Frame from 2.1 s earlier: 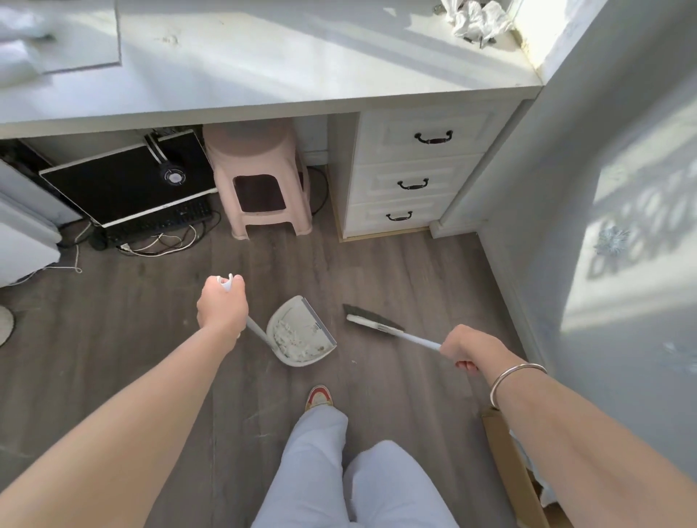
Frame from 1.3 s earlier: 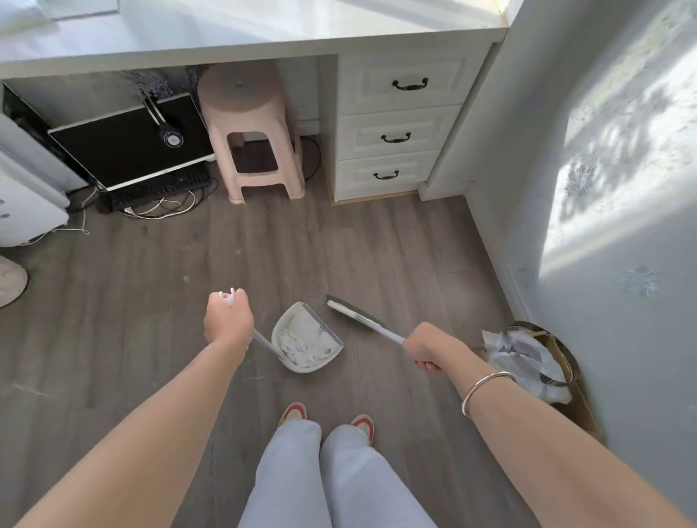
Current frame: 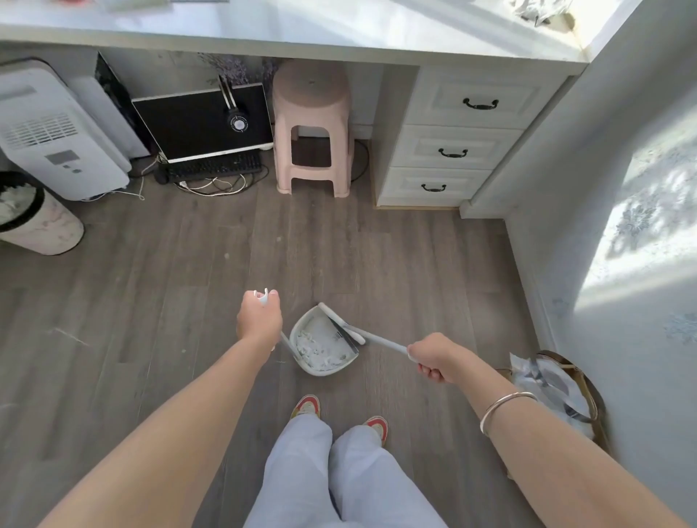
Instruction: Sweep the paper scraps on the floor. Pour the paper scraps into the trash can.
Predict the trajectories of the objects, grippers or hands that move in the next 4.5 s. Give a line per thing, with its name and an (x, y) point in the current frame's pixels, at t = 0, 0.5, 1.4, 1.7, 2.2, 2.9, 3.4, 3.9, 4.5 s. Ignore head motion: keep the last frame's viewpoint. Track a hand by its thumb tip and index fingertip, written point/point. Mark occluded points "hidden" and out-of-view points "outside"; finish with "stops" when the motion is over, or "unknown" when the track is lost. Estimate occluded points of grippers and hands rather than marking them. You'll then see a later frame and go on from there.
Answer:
white long-handled dustpan: (321, 342) (305, 337) (136, 372) (29, 356) outside outside outside outside outside
white broom: (362, 333) (370, 313) (221, 295) (109, 289) outside outside outside outside outside
white paper scraps: (319, 349) (301, 344) (138, 383) (31, 366) outside outside outside outside outside
left hand: (269, 294)/(266, 302) (241, 281)/(240, 292) outside outside outside outside outside outside outside
right hand: (416, 353)/(417, 366) (431, 324)/(432, 332) (286, 284)/(282, 286) (167, 269)/(161, 274) (25, 226)/(22, 232) outside outside outside outside

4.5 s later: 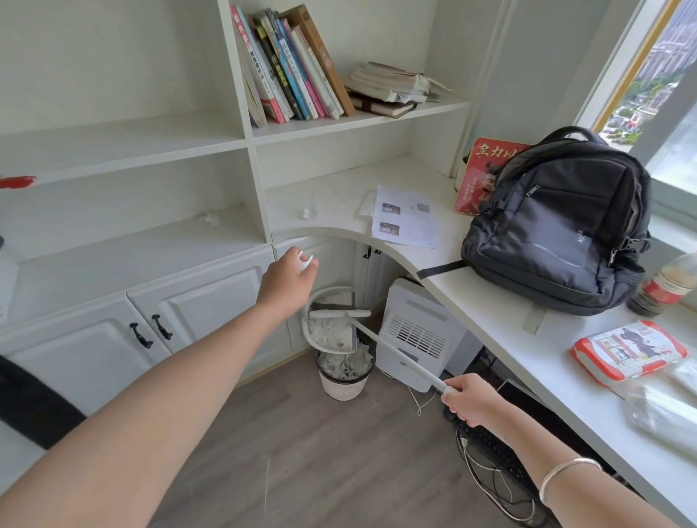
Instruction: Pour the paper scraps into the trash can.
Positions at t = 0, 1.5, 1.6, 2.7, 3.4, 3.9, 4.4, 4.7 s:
white long-handled dustpan: (329, 321) (332, 324) (333, 325) (334, 326) (333, 327) (333, 330) (330, 334) (330, 335)
white broom: (386, 344) (388, 350) (388, 351) (393, 360) (399, 361) (406, 367) (415, 367) (416, 362)
white paper scraps: (330, 333) (332, 336) (332, 337) (342, 358) (345, 365) stops
left hand: (312, 257)/(302, 258) (315, 262)/(304, 263) (313, 262)/(302, 262) (319, 277)/(306, 278) (322, 280)/(308, 283) (328, 282)/(312, 283) (327, 283)/(311, 282) (318, 281)/(303, 282)
right hand: (453, 398)/(440, 402) (456, 413)/(443, 409) (453, 415)/(443, 411) (481, 414)/(468, 421) (495, 412)/(473, 410) (502, 418)/(476, 401) (510, 425)/(490, 411) (504, 431)/(487, 420)

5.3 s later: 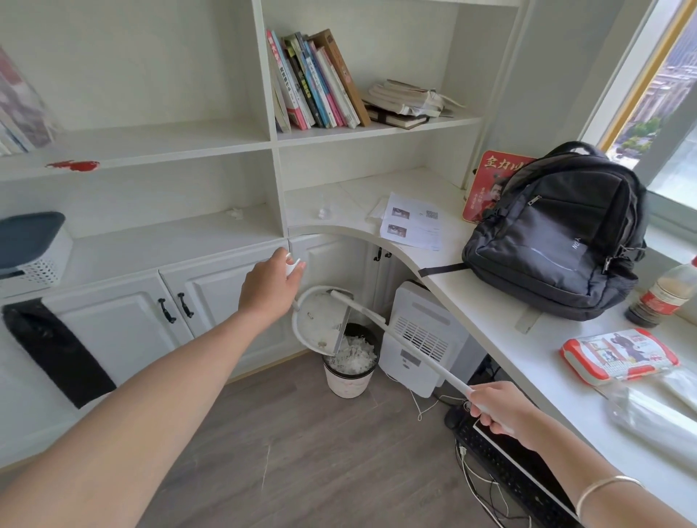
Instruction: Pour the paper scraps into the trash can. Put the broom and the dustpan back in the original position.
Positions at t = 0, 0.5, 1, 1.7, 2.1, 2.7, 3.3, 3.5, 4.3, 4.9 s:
white long-handled dustpan: (320, 320) (254, 368) outside outside outside outside outside outside outside outside
white broom: (396, 336) (314, 367) outside outside outside outside outside outside outside outside
left hand: (300, 260)/(288, 262) (187, 315)/(178, 322) outside outside outside outside outside outside outside outside
right hand: (475, 401)/(467, 401) (394, 397)/(393, 397) outside outside unknown

